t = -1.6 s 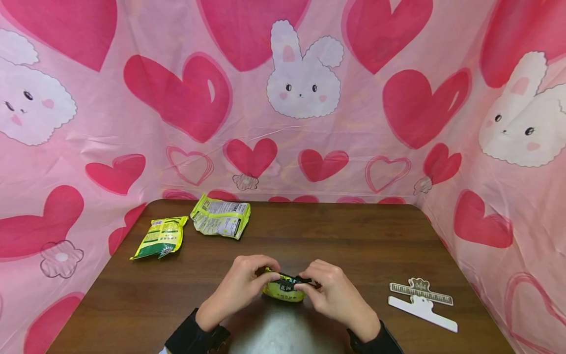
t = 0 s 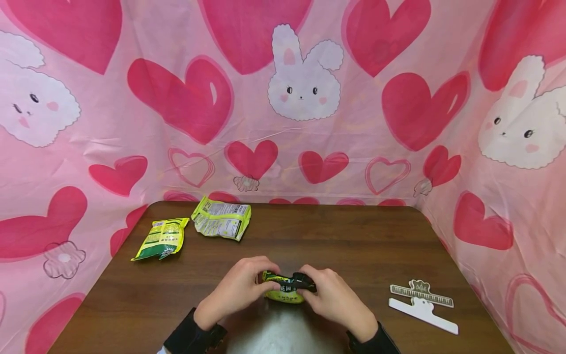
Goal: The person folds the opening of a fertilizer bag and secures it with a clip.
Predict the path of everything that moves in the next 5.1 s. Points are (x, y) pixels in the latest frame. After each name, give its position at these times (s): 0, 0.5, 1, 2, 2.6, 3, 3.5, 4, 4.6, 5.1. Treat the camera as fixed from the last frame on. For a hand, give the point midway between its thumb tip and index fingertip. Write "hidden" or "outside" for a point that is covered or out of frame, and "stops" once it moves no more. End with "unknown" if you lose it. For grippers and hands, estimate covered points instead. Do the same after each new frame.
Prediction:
yellow-green fertilizer bag: (285, 292) (285, 294) (285, 291) (293, 284) (295, 283) (295, 283) (295, 281) (294, 278) stops
black clip: (300, 280) (300, 283) (300, 290) (299, 306) (296, 314) (293, 316) (291, 315) (292, 307) stops
left hand: (277, 285) (279, 288) (279, 298) (279, 311) (276, 323) (280, 324) (283, 319) (276, 322) stops
right hand: (293, 290) (292, 293) (294, 298) (298, 312) (299, 319) (295, 327) (295, 325) (296, 318) (289, 318) (290, 316)

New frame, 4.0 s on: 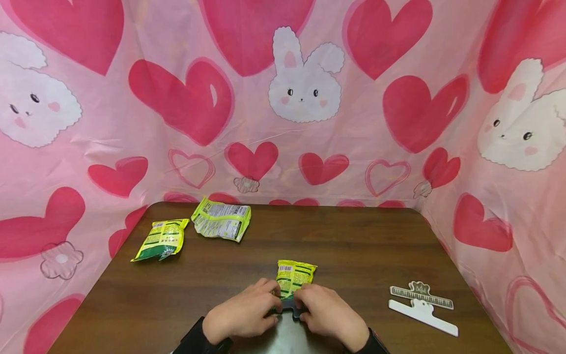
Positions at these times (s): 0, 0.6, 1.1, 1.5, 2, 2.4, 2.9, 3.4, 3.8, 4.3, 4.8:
yellow-green fertilizer bag: (294, 279) (294, 278) (295, 277) (295, 274) (296, 270) (298, 266) (299, 257) (300, 252) (300, 251) (300, 247) (296, 247)
black clip: (292, 308) (291, 307) (291, 305) (294, 299) (294, 292) (295, 288) (297, 278) (299, 270) (300, 269) stops
right hand: (296, 319) (289, 319) (290, 317) (291, 311) (293, 304) (293, 298) (294, 287) (297, 278) (297, 277) (295, 272) (306, 254)

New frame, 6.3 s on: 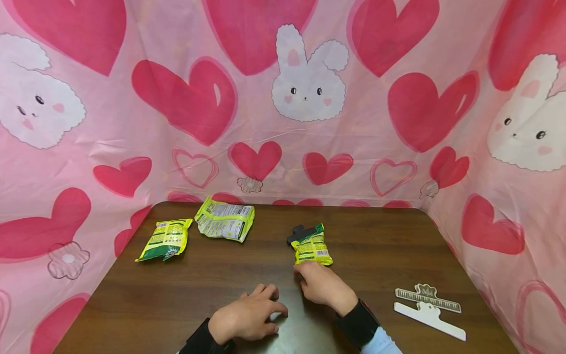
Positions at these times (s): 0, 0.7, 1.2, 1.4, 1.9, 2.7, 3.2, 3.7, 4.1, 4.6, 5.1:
black clip: (300, 233) (305, 226) (307, 221) stops
yellow-green fertilizer bag: (166, 240) (166, 240) (166, 240) (166, 240) (166, 240) (166, 240) (167, 241) (167, 242) (172, 247) (179, 251) (179, 251)
left hand: (279, 330) (279, 329) (278, 328) (276, 324) (253, 294) (194, 264) (184, 270) (185, 269) (193, 273) (191, 277) (182, 277)
right hand: (293, 284) (294, 276) (296, 270) (296, 272) (293, 284) (291, 284) (289, 285) (288, 286) stops

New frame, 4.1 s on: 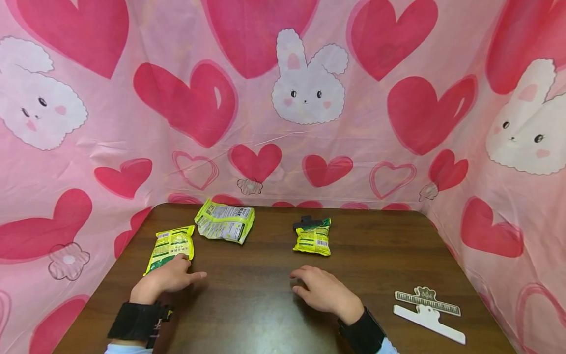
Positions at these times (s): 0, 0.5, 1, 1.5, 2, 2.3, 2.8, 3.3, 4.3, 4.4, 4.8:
yellow-green fertilizer bag: (172, 248) (179, 253) (179, 253) (187, 260) (206, 272) (221, 277) (245, 285) (255, 291) (260, 289) (262, 289) (276, 288)
left hand: (192, 275) (191, 279) (182, 279) (193, 283) (222, 295) (240, 302) (265, 314) (266, 333) (260, 324) (262, 324) (268, 322)
right hand: (287, 289) (287, 290) (286, 291) (285, 292) (283, 293) (281, 296) (276, 305) (279, 321) (282, 323) (284, 323) (292, 330)

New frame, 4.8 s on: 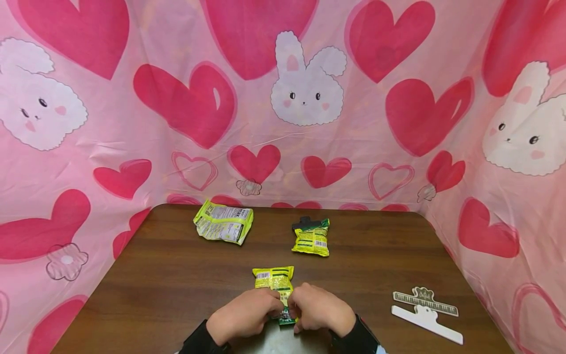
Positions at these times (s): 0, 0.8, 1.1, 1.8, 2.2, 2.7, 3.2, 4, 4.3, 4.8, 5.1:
yellow-green fertilizer bag: (275, 288) (280, 284) (282, 280) (284, 287) (283, 291) (282, 291) (282, 293) (281, 297) stops
left hand: (267, 322) (272, 310) (273, 299) (272, 281) (275, 287) (274, 286) (273, 285) (271, 288) (270, 289) (275, 290) (270, 290)
right hand: (290, 330) (295, 315) (292, 301) (292, 285) (294, 280) (292, 278) (289, 286) (287, 291) stops

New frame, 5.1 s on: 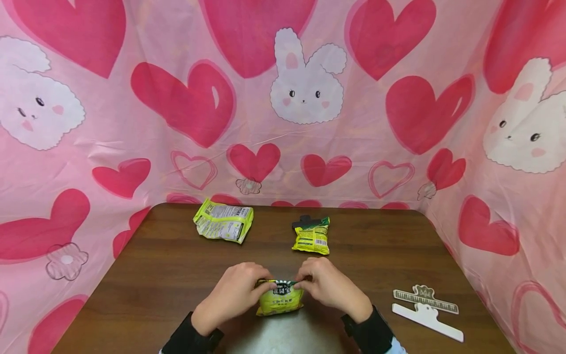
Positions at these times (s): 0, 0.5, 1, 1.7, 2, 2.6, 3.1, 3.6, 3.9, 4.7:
right hand: (290, 292) (278, 293) (283, 290) (288, 290) (289, 291) (288, 296) (308, 300) (333, 297) (361, 296) (374, 306)

